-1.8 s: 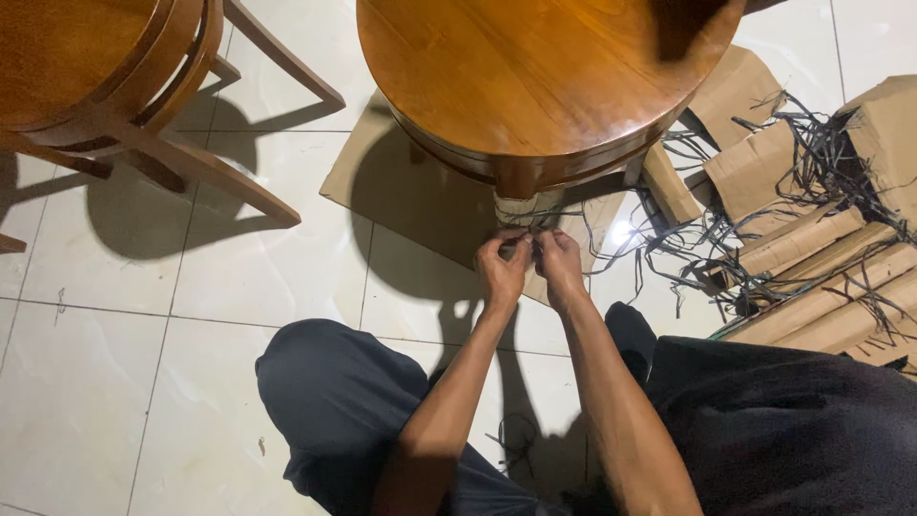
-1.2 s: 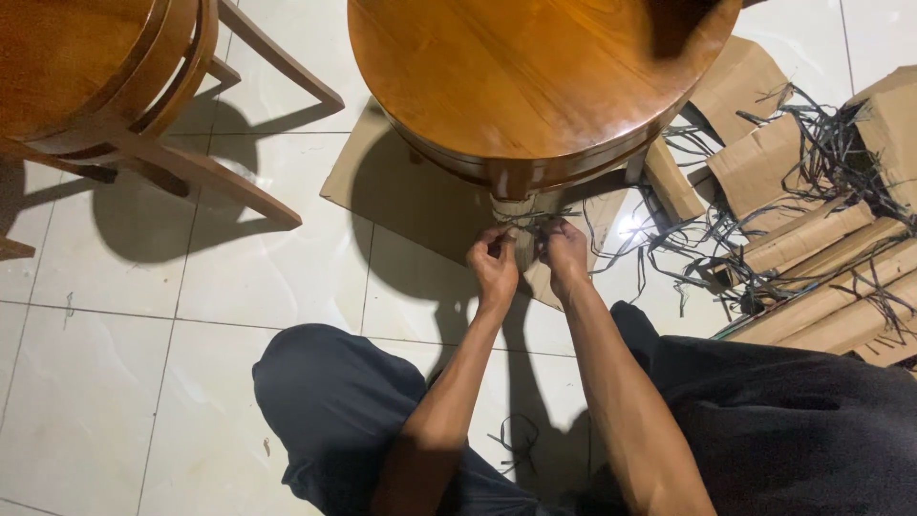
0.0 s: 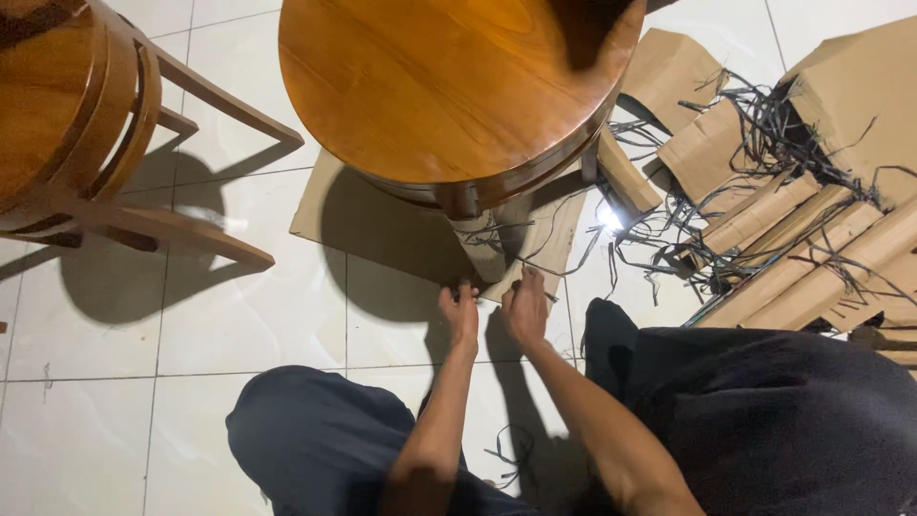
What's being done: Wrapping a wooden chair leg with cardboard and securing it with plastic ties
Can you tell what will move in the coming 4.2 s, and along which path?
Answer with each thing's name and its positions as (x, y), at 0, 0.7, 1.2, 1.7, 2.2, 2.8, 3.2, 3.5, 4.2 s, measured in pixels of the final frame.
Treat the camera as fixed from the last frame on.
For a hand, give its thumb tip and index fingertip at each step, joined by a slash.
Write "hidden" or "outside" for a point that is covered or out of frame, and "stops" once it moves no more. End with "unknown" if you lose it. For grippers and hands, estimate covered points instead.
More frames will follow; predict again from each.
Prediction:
black plastic tie: (504, 264) (518, 258) (491, 284) (497, 289) (520, 298) (523, 255) (531, 266) (535, 272) (538, 270)
left hand: (464, 279)/(465, 286) (485, 294)/(484, 289) (476, 301)/(477, 301) (490, 302)/(497, 311) (518, 318)/(524, 326) (498, 260)/(483, 255) (511, 261)/(481, 242) (505, 258)/(492, 246) (505, 259)/(500, 258)
right hand: (511, 293)/(522, 269) (538, 303)/(549, 293) (464, 351)/(470, 333) (507, 301)/(507, 300) (534, 291)/(530, 289) (536, 247)/(533, 246) (531, 261)/(530, 267) (531, 262)/(525, 258) (528, 268)/(523, 268)

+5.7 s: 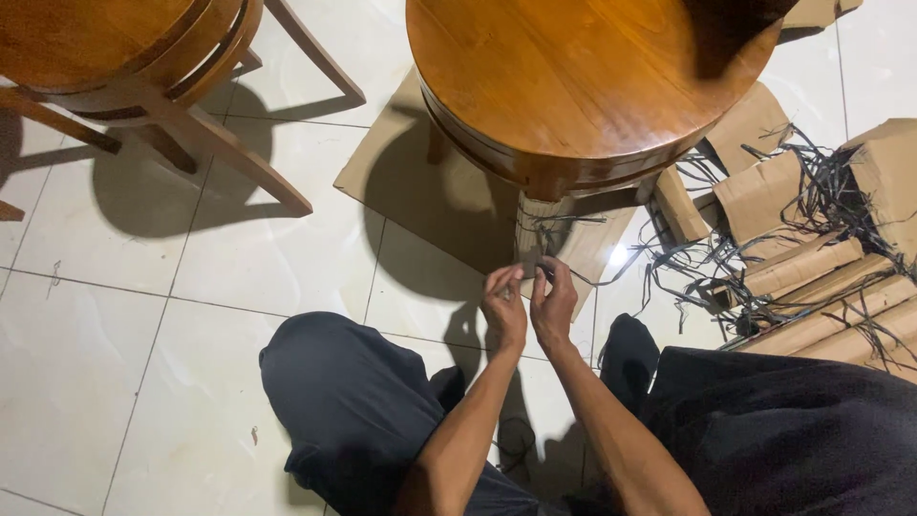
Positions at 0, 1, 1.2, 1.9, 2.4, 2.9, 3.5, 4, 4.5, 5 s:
left hand: (521, 272)/(522, 270) (518, 262)/(516, 272) (520, 263)/(515, 274) (517, 258)/(511, 270) (521, 262)/(516, 267) (527, 269)/(518, 269) (523, 265)/(525, 272) (523, 264)/(530, 266) (536, 258)/(533, 259) (504, 250)/(496, 255)
right hand: (541, 269)/(540, 261) (533, 266)/(525, 262) (535, 266)/(529, 259) (531, 270)/(524, 267) (533, 267)/(530, 265) (526, 263)/(528, 265) (527, 257)/(531, 261) (532, 257)/(536, 260) (538, 261)/(539, 262) (582, 252)/(563, 257)

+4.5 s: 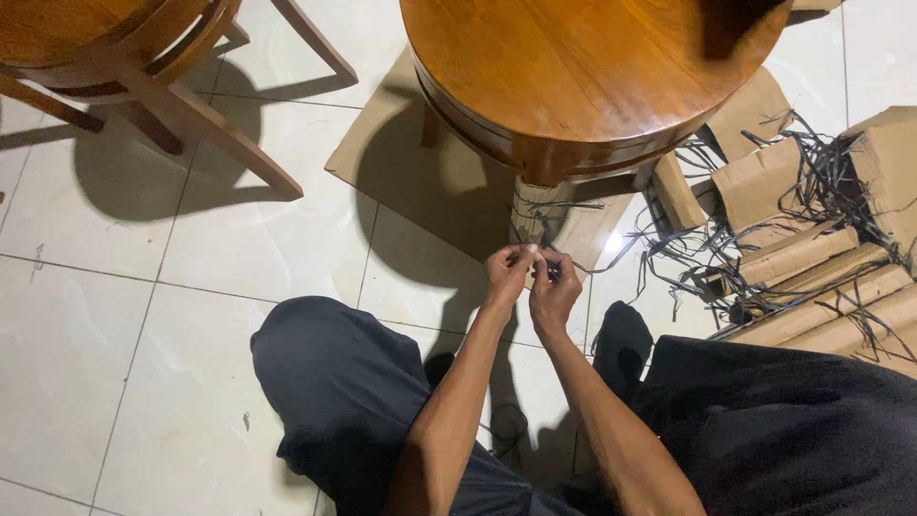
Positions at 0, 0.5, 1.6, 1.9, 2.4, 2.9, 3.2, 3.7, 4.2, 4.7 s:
left hand: (535, 251)/(532, 253) (502, 243)/(494, 248) (524, 260)/(518, 261) (520, 258)/(519, 266) (525, 258)/(525, 261) (523, 260)/(522, 260) (531, 258)/(524, 260) (525, 255)/(516, 263) (528, 258)/(514, 267) (531, 257)/(516, 255)
right hand: (537, 255)/(538, 256) (582, 246)/(563, 251) (581, 243)/(568, 247) (550, 281)/(565, 280) (542, 267)/(547, 267) (548, 262)/(543, 268) (541, 260)/(540, 268) (534, 265)/(531, 270) (537, 264)/(537, 271) (541, 255)/(536, 255)

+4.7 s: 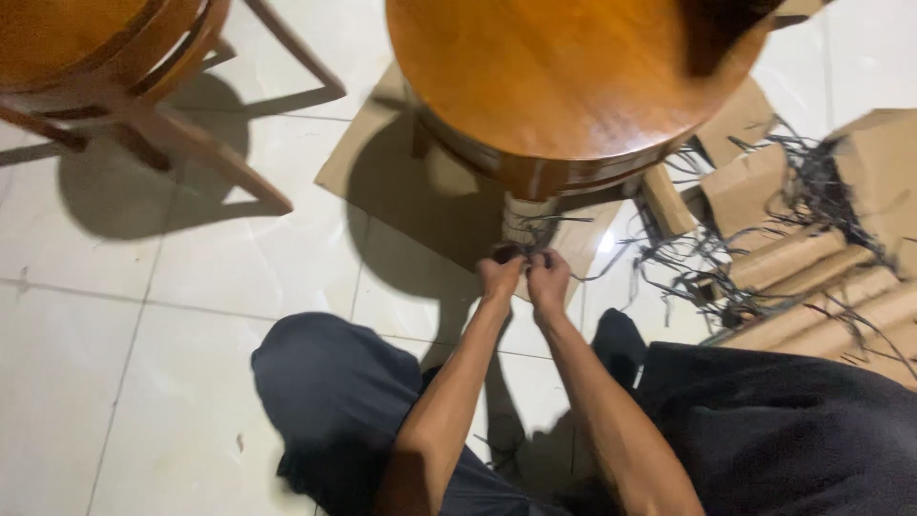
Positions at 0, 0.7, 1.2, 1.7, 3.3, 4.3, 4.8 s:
left hand: (524, 255)/(509, 254) (510, 258)/(501, 260) (499, 253)/(497, 249) (470, 253)/(455, 260) (486, 234)/(481, 231) (497, 237)/(502, 232) (487, 251)/(475, 259)
right hand: (534, 253)/(529, 253) (524, 248)/(522, 248) (536, 248)/(529, 251) (561, 287)/(558, 285) (549, 245)/(544, 234) (537, 224)/(533, 219) (540, 253)/(537, 255)

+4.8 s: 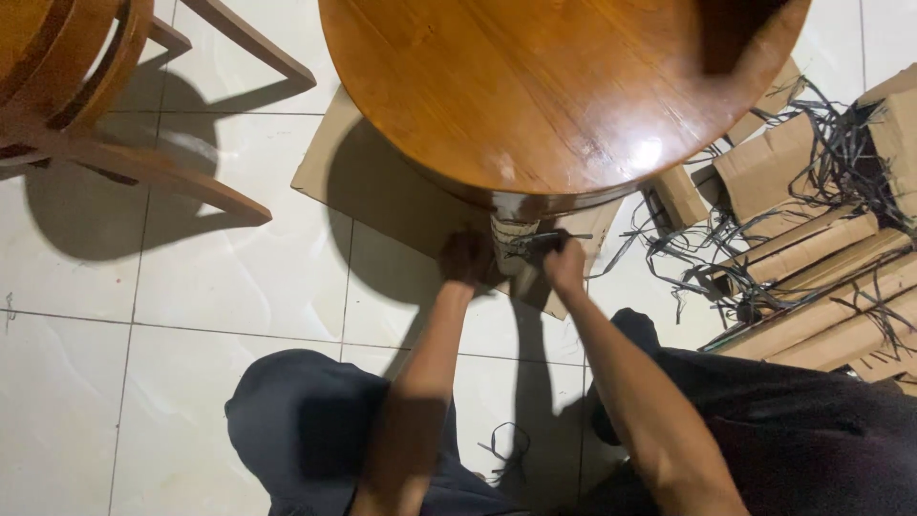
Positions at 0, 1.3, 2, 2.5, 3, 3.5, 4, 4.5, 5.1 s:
black plastic tie: (524, 245) (517, 261) (524, 264) (521, 267) (524, 267) stops
left hand: (488, 236)/(477, 244) (507, 257)/(511, 263) (526, 272)/(527, 273) (515, 266)/(523, 266) (517, 275)/(522, 275) (519, 276)/(526, 276) (518, 281)/(516, 279) (517, 287)/(523, 284) (512, 283)/(515, 283)
right hand: (545, 240)/(541, 241) (514, 287)/(515, 292) (518, 300)/(519, 303) (533, 284)/(528, 285) (525, 272)/(516, 278) (520, 271)/(526, 281) (535, 267)/(529, 269) (537, 269)/(538, 268) (521, 289)/(525, 283)

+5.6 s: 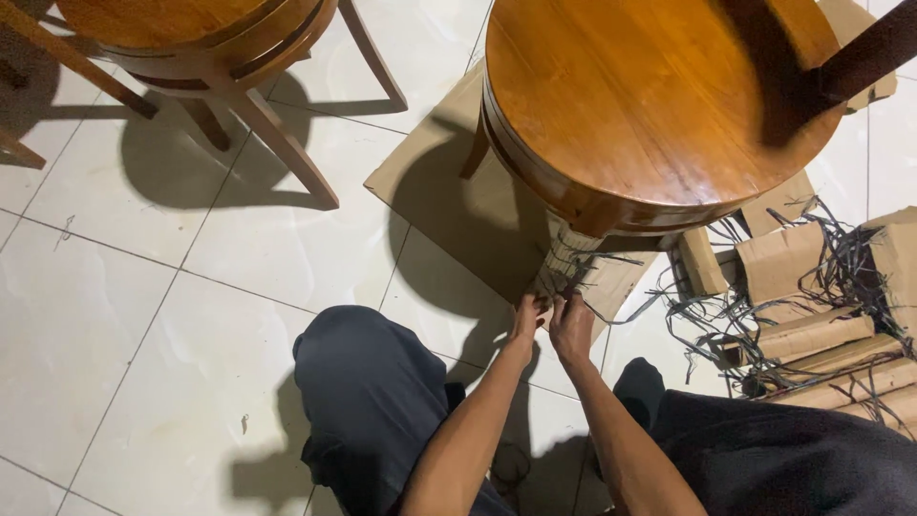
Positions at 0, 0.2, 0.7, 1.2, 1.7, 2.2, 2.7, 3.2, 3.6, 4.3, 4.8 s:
left hand: (525, 290)/(528, 289) (545, 292)/(526, 297) (545, 303)/(545, 304) (530, 300)/(530, 304) (526, 304)/(516, 303) (549, 295)/(544, 299) (560, 291)/(548, 295) (539, 291)/(520, 295) (532, 294)/(529, 297) (518, 301)/(513, 293) (547, 303)/(545, 304)
right hand: (560, 298)/(561, 298) (553, 298)/(555, 303) (555, 303)/(556, 304) (553, 301)/(555, 305) (558, 304)/(559, 306) (556, 298)/(559, 300) (555, 299)/(558, 299) (554, 298)/(555, 298) (568, 294)/(566, 296) (590, 284)/(589, 288) (587, 277)/(586, 282)

